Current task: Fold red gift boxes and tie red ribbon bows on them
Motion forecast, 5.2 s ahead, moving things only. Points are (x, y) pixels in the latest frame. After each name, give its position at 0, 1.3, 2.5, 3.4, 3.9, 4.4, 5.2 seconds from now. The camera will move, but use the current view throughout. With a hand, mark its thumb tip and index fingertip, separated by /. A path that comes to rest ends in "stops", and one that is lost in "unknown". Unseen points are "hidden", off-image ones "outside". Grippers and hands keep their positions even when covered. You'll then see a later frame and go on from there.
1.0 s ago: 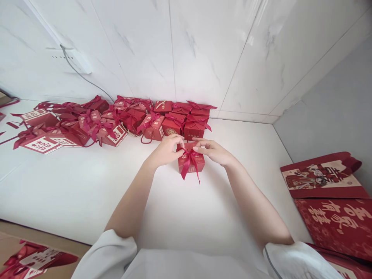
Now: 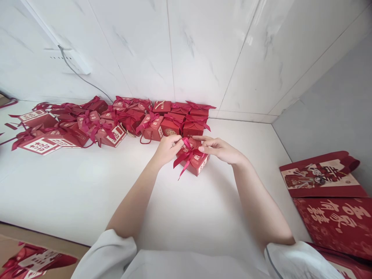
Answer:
left hand: (184, 141)/(181, 150) (194, 152)/(192, 155) (190, 147)/(190, 157) (196, 156)/(195, 147) (196, 159)/(193, 155) (197, 157)/(194, 147) (181, 167)/(185, 146)
right hand: (200, 148)/(202, 156) (199, 148)/(197, 149) (198, 151)/(196, 150) (205, 140)/(201, 148) (200, 167)/(205, 165) (202, 146)/(205, 154) (202, 169)/(198, 130)

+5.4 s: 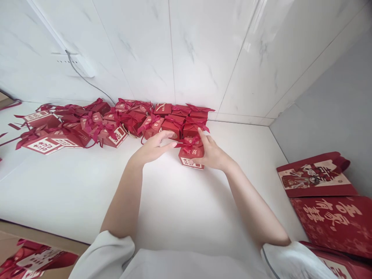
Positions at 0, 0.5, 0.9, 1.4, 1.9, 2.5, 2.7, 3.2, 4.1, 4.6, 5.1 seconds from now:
red gift box with white double-happiness label and ribbon bow: (192, 153) (187, 157) (189, 167) (185, 188) (162, 150) (191, 146) (193, 146) (186, 145) (184, 146) (192, 149) (185, 150)
left hand: (176, 146)/(176, 134) (169, 138)/(172, 137) (181, 184)/(184, 137) (183, 204)/(170, 150) (142, 152)/(158, 150) (169, 154)/(156, 143) (182, 158)/(179, 147) (173, 149)/(181, 143) (183, 155)/(169, 137) (185, 161)/(176, 138) (174, 150)/(179, 141)
right hand: (192, 163)/(200, 128) (196, 170)/(196, 131) (204, 178)/(196, 134) (202, 189)/(196, 138) (197, 141)/(191, 135) (186, 163)/(212, 140) (187, 162)/(213, 143) (196, 154)/(197, 141) (192, 161)/(200, 144) (202, 152)/(193, 144) unknown

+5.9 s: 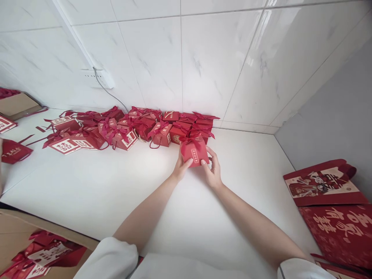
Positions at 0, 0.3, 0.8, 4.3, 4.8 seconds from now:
red gift box with white double-happiness label and ribbon bow: (194, 152) (192, 150) (191, 161) hidden outside
left hand: (192, 159)/(185, 143) (179, 150)/(191, 146) (182, 153)/(182, 145) unknown
right hand: (202, 161)/(206, 148) (200, 163)/(206, 145) (220, 156)/(215, 146) (206, 162)/(207, 157) (203, 161)/(205, 156)

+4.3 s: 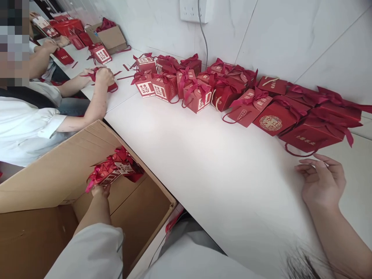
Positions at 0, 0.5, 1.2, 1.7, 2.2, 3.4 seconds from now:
red gift box with white label, bow and cord handle: (249, 108) (249, 108) (249, 108) (246, 100) (236, 103) (231, 99)
right hand: (318, 164)/(319, 157) (309, 160)/(312, 154) (312, 156)/(313, 151) (308, 152)/(307, 148) (307, 153)/(306, 147) unknown

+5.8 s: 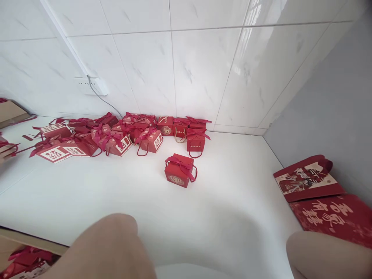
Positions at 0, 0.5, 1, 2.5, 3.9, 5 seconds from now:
red gift box with round gold emblem and ribbon: (179, 170) (179, 170) (178, 172) (191, 173) (191, 173) (183, 167)

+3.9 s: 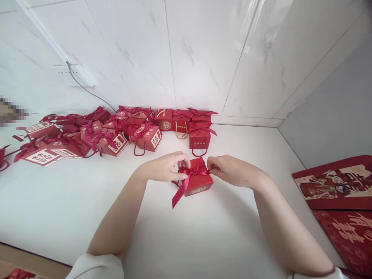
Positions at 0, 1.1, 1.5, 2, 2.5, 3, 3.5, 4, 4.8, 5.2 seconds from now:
red gift box with round gold emblem and ribbon: (196, 177) (185, 172) (197, 166) (199, 167) (202, 170) (202, 172) (200, 171) (199, 173) stops
left hand: (187, 175)/(189, 171) (164, 160)/(159, 163) (172, 161)/(170, 153) (190, 162)/(181, 160) (191, 154)/(184, 162) (193, 169)/(184, 167) (191, 161)/(178, 167) (190, 164)/(180, 165) (180, 172)/(176, 177) (182, 173)/(183, 173)
right hand: (215, 169)/(218, 175) (254, 168)/(259, 173) (250, 166)/(250, 165) (208, 164)/(215, 166) (212, 160)/(218, 166) (212, 161)/(219, 166) (211, 161)/(218, 166) (213, 163)/(219, 168) (211, 162)/(216, 166) (211, 158)/(215, 165)

